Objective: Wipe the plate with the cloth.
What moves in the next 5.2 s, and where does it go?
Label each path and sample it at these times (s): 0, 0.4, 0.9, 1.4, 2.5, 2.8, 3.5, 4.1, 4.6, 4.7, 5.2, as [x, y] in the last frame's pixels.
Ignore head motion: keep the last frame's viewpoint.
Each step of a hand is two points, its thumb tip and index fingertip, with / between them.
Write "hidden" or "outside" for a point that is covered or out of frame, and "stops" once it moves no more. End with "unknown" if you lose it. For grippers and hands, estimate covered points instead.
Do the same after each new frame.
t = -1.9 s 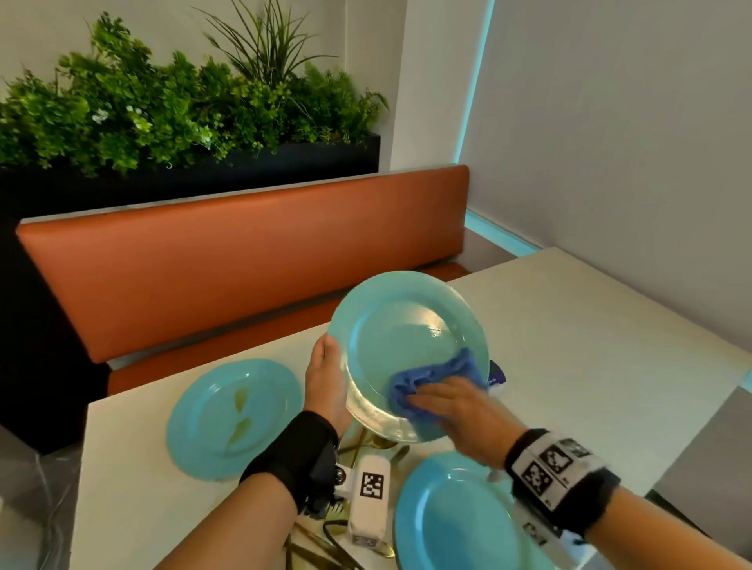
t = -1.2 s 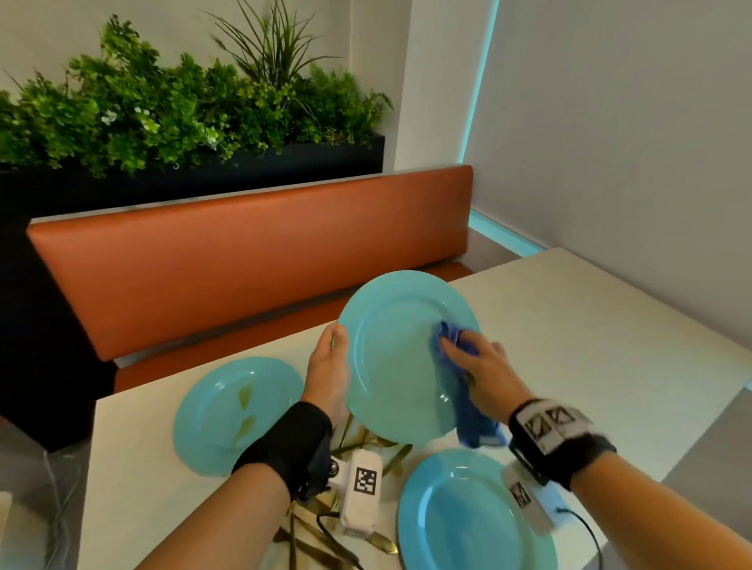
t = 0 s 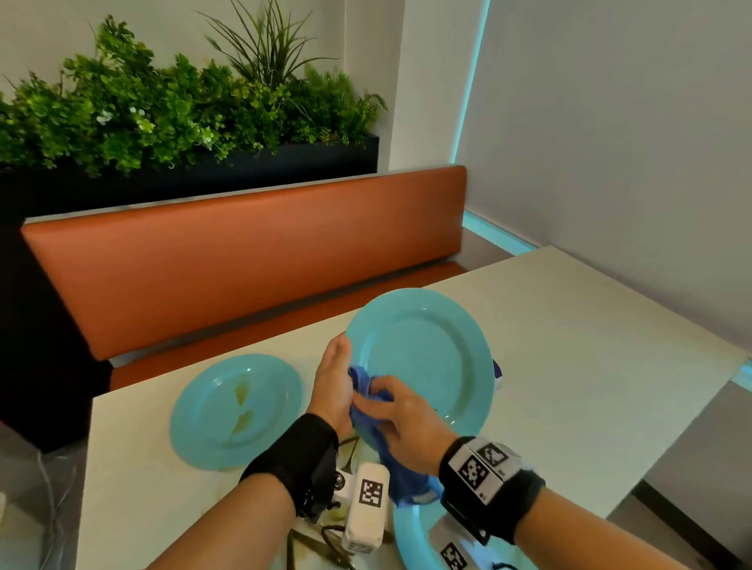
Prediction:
turquoise plate: [418, 364] [428, 394] [461, 486] [474, 533] [469, 515] stops
turquoise plate: [237, 410] [237, 410] [237, 410] [237, 410] [241, 402] [250, 367] [346, 348] [375, 354] [375, 352] [375, 357] [383, 362]
blue cloth: [388, 435] [459, 370] [553, 483] [550, 479] [430, 401] [408, 386] [372, 378] [399, 355] [385, 398] [417, 380] [428, 353]
left hand: [346, 336]/[369, 338] [372, 342]/[392, 344] [397, 428]/[413, 431] [423, 496]/[412, 483] [202, 427]/[198, 444] [203, 376]/[200, 383] [280, 344]/[291, 332] [308, 335]/[323, 328] [308, 329]/[325, 322] [305, 332]/[321, 323] [313, 332]/[331, 326]
right hand: [372, 413]/[347, 394] [460, 352]/[438, 336] [562, 472]/[529, 439] [556, 459]/[539, 419] [431, 382]/[428, 379] [408, 368]/[401, 362] [403, 402]/[367, 383] [424, 408]/[396, 376] [415, 441]/[381, 416] [433, 407]/[405, 386] [434, 369]/[412, 350]

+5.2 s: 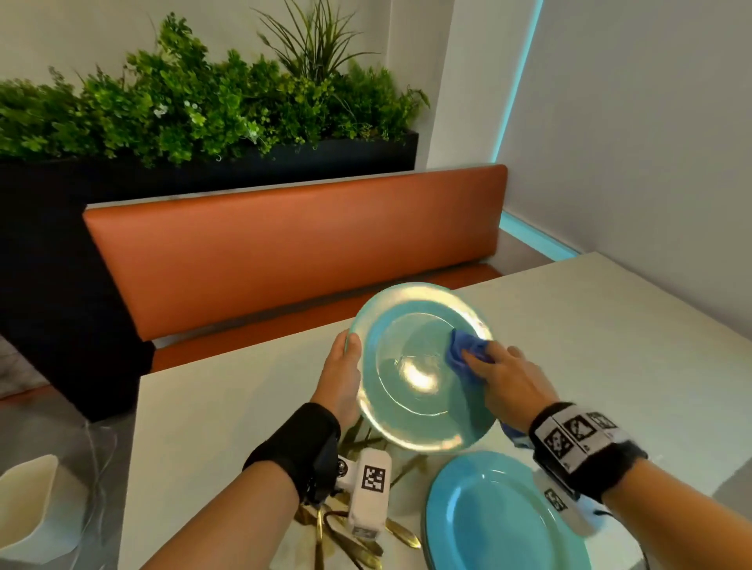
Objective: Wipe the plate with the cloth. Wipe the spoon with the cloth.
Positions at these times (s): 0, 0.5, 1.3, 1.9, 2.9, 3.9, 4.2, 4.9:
turquoise plate: [424, 365] [426, 366] [426, 363] [431, 358] [479, 472] [504, 545] [488, 514] [488, 514]
blue cloth: [469, 358] [448, 398] [429, 399] [390, 398] [546, 432] [534, 536] [522, 489] [482, 427]
gold spoon: [379, 444] [379, 444] [379, 444] [379, 444] [379, 444] [379, 444] [379, 444] [396, 413]
left hand: [354, 329]/[371, 325] [358, 327]/[374, 319] [356, 327]/[374, 323] [364, 332]/[382, 331] [411, 418]/[425, 421] [473, 509]/[438, 486] [416, 439]/[408, 438] [375, 418]/[370, 417]
right hand: [475, 376]/[451, 355] [475, 425]/[436, 408] [455, 413]/[414, 396] [407, 444]/[365, 400] [579, 484]/[533, 445] [528, 506]/[531, 461] [521, 462]/[517, 432] [482, 399]/[478, 406]

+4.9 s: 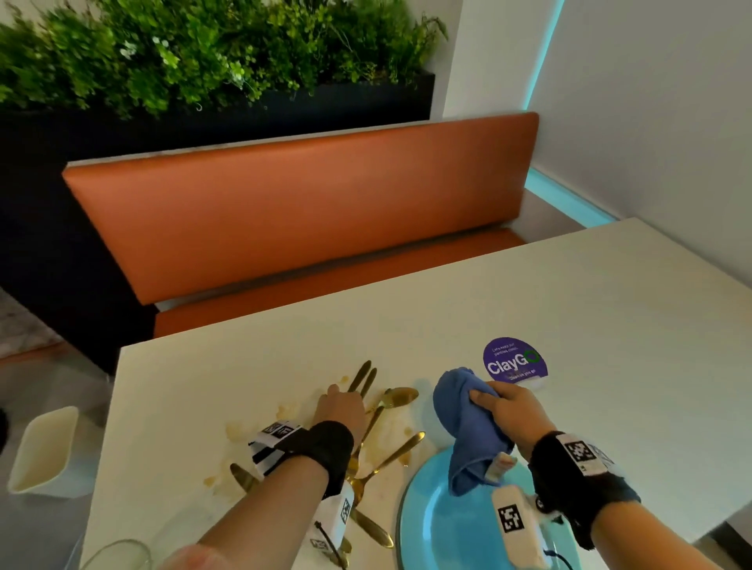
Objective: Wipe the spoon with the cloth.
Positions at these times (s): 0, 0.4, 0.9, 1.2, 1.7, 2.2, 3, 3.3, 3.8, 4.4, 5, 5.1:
blue cloth: [470, 425] [426, 383] [376, 367] [375, 354] [369, 354] [364, 344] [370, 330] [386, 312] [368, 325] [341, 367] [369, 375] [384, 372]
gold spoon: [374, 405] [362, 375] [311, 376] [301, 373] [306, 363] [310, 351] [319, 349] [327, 345] [342, 315] [303, 308] [194, 357] [193, 371]
left hand: [356, 405]/[352, 401] [373, 379]/[375, 378] [355, 375]/[347, 380] [353, 366]/[347, 369] [345, 360]/[342, 366] [344, 356]/[339, 348] [329, 361]/[332, 366] [332, 349]/[336, 364] [338, 355]/[346, 376] [321, 304]/[327, 311] [206, 345]/[189, 363] [206, 362]/[184, 380]
right hand: [474, 394]/[468, 401] [444, 348]/[434, 356] [367, 345]/[366, 339] [365, 322]/[388, 345] [354, 327]/[362, 339] [354, 319]/[357, 331] [369, 314]/[369, 323] [393, 291]/[395, 313] [366, 304]/[361, 310] [321, 352]/[337, 360] [349, 363]/[370, 362] [364, 364]/[386, 363]

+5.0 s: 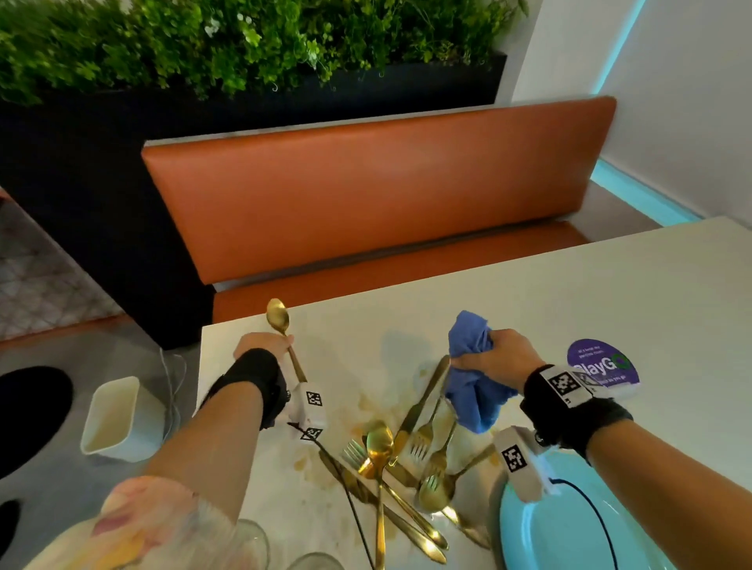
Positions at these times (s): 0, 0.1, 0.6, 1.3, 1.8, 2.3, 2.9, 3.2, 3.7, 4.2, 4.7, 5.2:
blue cloth: [475, 374] [488, 372] [503, 388] [528, 404] [545, 410] [498, 406] [481, 359] [479, 353] [468, 354] [480, 352] [499, 322] [466, 346]
gold spoon: [288, 343] [282, 357] [277, 359] stops
gold spoon: [380, 488] [380, 488] [380, 488] [379, 479] [389, 469] [414, 392] [449, 370] [436, 378] [453, 360] [460, 354] [465, 348] [474, 321]
left hand: [292, 330]/[273, 347] [290, 347]/[266, 363] [282, 355]/[267, 371] [390, 487]/[374, 465] [394, 478]/[385, 480] [418, 394]/[412, 389] [457, 368]/[451, 372] [440, 364]/[444, 370] [439, 361]/[442, 377] [449, 361]/[452, 374] [441, 361]/[443, 382] [441, 360]/[439, 366]
right hand: [451, 360]/[476, 360] [466, 362]/[490, 363] [483, 374]/[506, 376] [505, 384]/[537, 393] [522, 389]/[555, 401] [484, 381]/[489, 394] [468, 345]/[475, 355] [466, 335]/[463, 337] [448, 336]/[457, 346] [472, 328]/[481, 341] [499, 287]/[503, 306] [459, 322]/[451, 323]

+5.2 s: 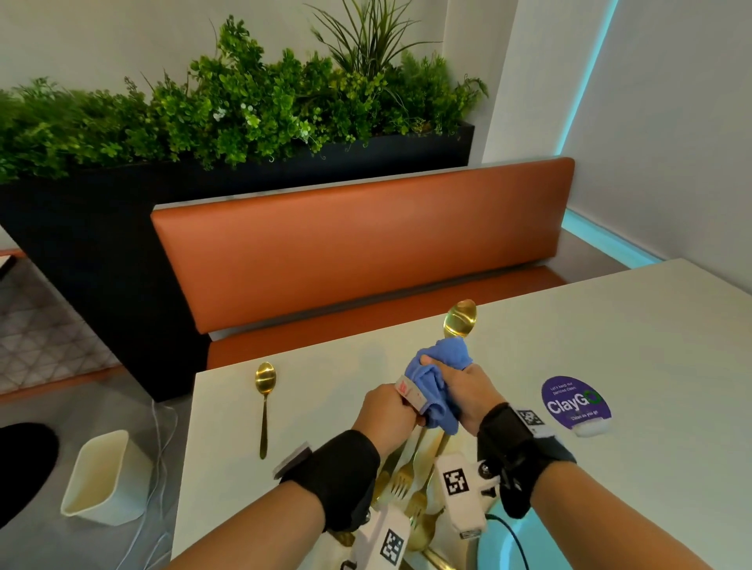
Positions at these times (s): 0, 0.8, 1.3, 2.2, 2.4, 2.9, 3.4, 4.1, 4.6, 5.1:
blue cloth: [435, 382] [435, 411] [409, 425] [447, 387] [470, 395] [505, 406] [570, 455] [522, 477] [428, 458] [439, 459]
gold spoon: [441, 358] [422, 355] [387, 366] [268, 397] [273, 397] stops
gold spoon: [435, 518] [435, 518] [435, 518] [435, 518] [435, 518] [435, 518] [457, 497] [447, 456] [420, 399] [408, 390]
left hand: [411, 395]/[411, 401] [405, 356]/[411, 359] [387, 366]/[392, 376] [277, 395]/[266, 407] [276, 398]/[265, 411] [353, 390]/[347, 391] [441, 502]/[435, 485] [451, 446]/[443, 442] [416, 396]/[422, 395] [414, 384]/[410, 390]
right hand: [429, 360]/[420, 360] [412, 391]/[418, 400] [383, 406]/[392, 410] [429, 373]/[444, 379] [452, 381]/[469, 387] [484, 386]/[499, 396] [544, 427]/[558, 438] [498, 469]/[505, 468] [421, 435]/[416, 442] [420, 435]/[426, 441]

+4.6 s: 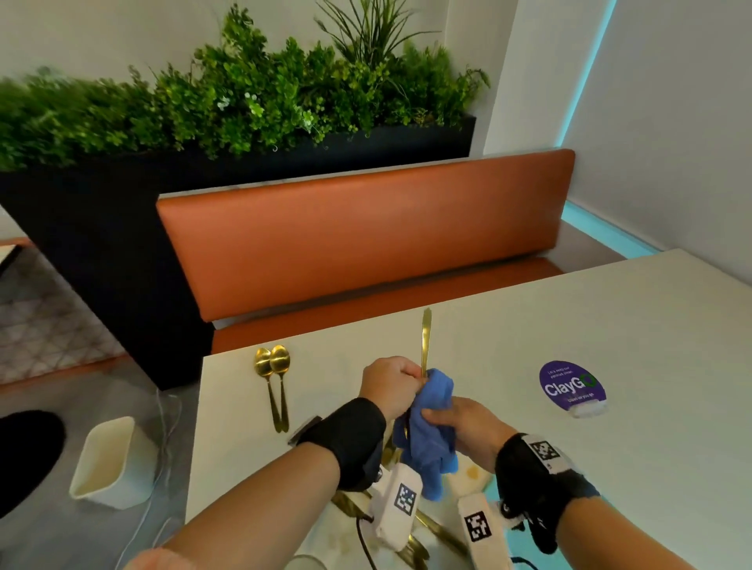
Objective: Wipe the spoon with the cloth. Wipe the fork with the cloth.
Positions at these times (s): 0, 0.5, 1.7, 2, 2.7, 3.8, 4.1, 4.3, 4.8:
blue cloth: [430, 431] [441, 434] [448, 379] [445, 380] [448, 404] [471, 405] [479, 407] [489, 408] [539, 446]
gold spoon: [423, 376] [411, 367] [450, 344] [443, 334] [435, 341] [291, 382] stops
left hand: [419, 374]/[424, 373] [417, 362]/[413, 368] [421, 391]/[434, 400] [424, 381]/[436, 389] [404, 351]/[402, 352] [297, 380]/[284, 390] [315, 372]/[307, 378] [385, 390]/[386, 385] [424, 416]/[421, 426]
right hand: [423, 410]/[419, 417] [422, 411]/[428, 417] [453, 332]/[434, 356] [429, 342]/[430, 368] [424, 371]/[443, 392] [448, 384]/[467, 399] [457, 385]/[476, 400] [468, 385]/[488, 402] [512, 419]/[531, 436]

